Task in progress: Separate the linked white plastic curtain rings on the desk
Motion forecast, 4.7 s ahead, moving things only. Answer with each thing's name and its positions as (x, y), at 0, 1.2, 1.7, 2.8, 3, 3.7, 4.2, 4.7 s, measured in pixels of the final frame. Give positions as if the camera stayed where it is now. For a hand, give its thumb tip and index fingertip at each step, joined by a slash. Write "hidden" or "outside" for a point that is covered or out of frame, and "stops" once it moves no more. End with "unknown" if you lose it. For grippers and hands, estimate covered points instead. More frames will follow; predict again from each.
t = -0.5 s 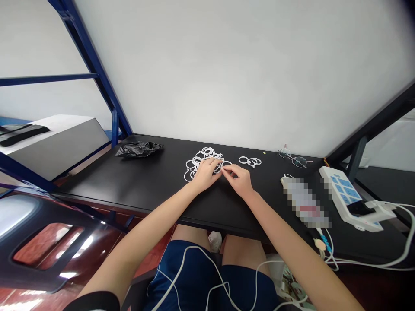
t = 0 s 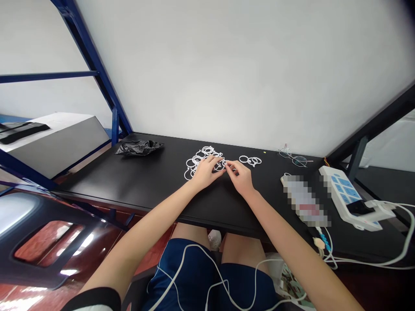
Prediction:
white plastic curtain ring: (222, 165) (222, 166) (222, 166) (226, 171) (226, 171) (220, 175) stops
left hand: (224, 170)/(224, 161) (221, 169)/(226, 160) (220, 169)/(226, 161) (229, 176)/(232, 170) (229, 174)/(233, 171) (225, 175)/(223, 178) stops
right hand: (228, 166)/(224, 164) (227, 168)/(224, 165) (226, 168)/(223, 166) (227, 168)/(232, 173) (228, 168)/(235, 178) (224, 171)/(229, 182) (221, 172)/(231, 182) (221, 173)/(223, 184)

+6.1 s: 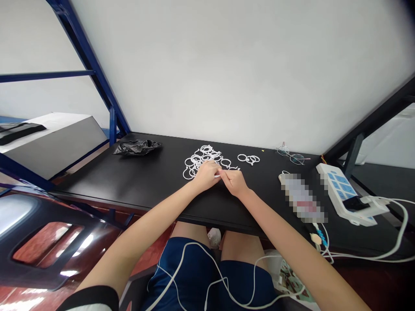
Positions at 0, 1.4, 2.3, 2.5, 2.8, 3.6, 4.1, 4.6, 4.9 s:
white plastic curtain ring: (218, 174) (222, 168) (243, 152) (255, 153) (249, 154) hidden hidden hidden hidden
white plastic curtain ring: (234, 171) (234, 171) (234, 171) (234, 171) (234, 171) (231, 174) (228, 172) (228, 169) (226, 167)
left hand: (221, 172)/(218, 177) (217, 166)/(219, 165) (217, 166)/(219, 164) (217, 167)/(219, 166) (224, 173)/(227, 171) (229, 182)/(231, 180) (228, 178)/(226, 178) (227, 174)/(227, 175) (227, 173)/(227, 174)
right hand: (220, 171)/(222, 182) (219, 170)/(224, 169) (244, 154)/(246, 156) (248, 153)/(250, 156) (241, 157)/(245, 156) (244, 159)/(246, 156) (239, 158)/(241, 159) (230, 162)/(230, 160) (230, 163)/(231, 160)

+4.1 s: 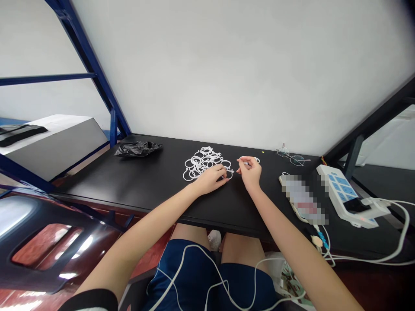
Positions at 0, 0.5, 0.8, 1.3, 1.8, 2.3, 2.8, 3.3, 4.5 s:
left hand: (228, 179)/(226, 180) (227, 175)/(227, 176) (227, 174)/(227, 176) (229, 176)/(224, 176) (229, 177)/(223, 178) (229, 178)/(223, 178) (230, 178)/(223, 178) (229, 177)/(224, 177) (223, 169)/(226, 170)
right hand: (239, 160)/(241, 160) (230, 163)/(230, 162) (230, 165)/(231, 162) (228, 167)/(231, 166) (228, 167)/(232, 167) (228, 168)/(232, 168) (228, 168)/(233, 168) (228, 167)/(232, 167) (226, 169)/(229, 168)

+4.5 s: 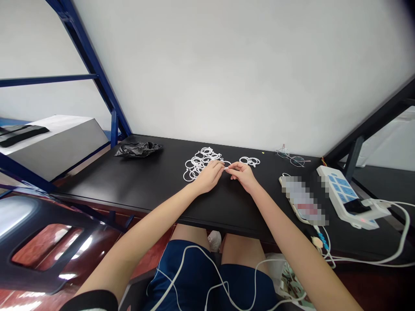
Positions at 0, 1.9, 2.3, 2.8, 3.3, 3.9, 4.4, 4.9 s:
white plastic curtain ring: (224, 168) (256, 166) (252, 168) stops
left hand: (223, 170)/(226, 171) (224, 177)/(228, 176) (224, 177)/(226, 177) (223, 177)/(226, 178) (221, 177)/(226, 179) (221, 175)/(224, 179) (223, 174)/(223, 175) (225, 172)/(223, 175)
right hand: (226, 170)/(229, 168) (256, 162)/(264, 158) (251, 165)/(258, 156) (249, 164)/(256, 155) (238, 162)/(240, 162) (227, 167)/(229, 168) stops

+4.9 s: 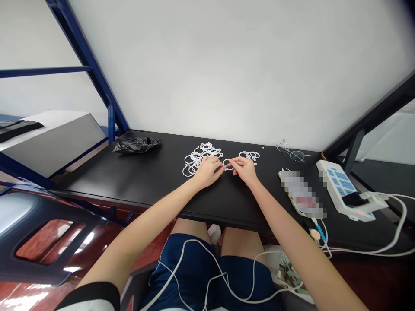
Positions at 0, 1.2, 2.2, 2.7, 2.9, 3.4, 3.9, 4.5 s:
left hand: (225, 167)/(223, 170) (224, 166)/(224, 167) (224, 167)/(225, 162) (226, 171)/(228, 165) (227, 171)/(227, 166) (227, 169)/(231, 161) (226, 167)/(232, 158) (226, 167)/(228, 157)
right hand: (229, 160)/(229, 163) (229, 160)/(230, 161) (225, 165)/(224, 162) (223, 168)/(225, 164) (223, 167)/(225, 165) (226, 163)/(228, 162) stops

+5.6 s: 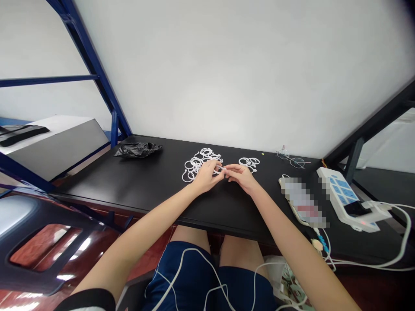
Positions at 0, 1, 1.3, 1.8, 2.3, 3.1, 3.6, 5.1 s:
white plastic curtain ring: (219, 169) (218, 171) (218, 172) (218, 172) (218, 172) (218, 172) (218, 171) (232, 166)
left hand: (223, 171)/(222, 168) (222, 170)/(220, 172) (222, 171)/(220, 173) (222, 171)/(220, 173) (222, 171)/(220, 174) (222, 171)/(220, 174) (222, 171)/(220, 174) (214, 173)/(214, 175)
right hand: (225, 172)/(224, 168) (223, 173)/(222, 171) (223, 173)/(222, 171) (223, 173)/(222, 172) (222, 173)/(222, 172) (223, 173)/(223, 173) (223, 173)/(223, 173) (237, 168)/(237, 169)

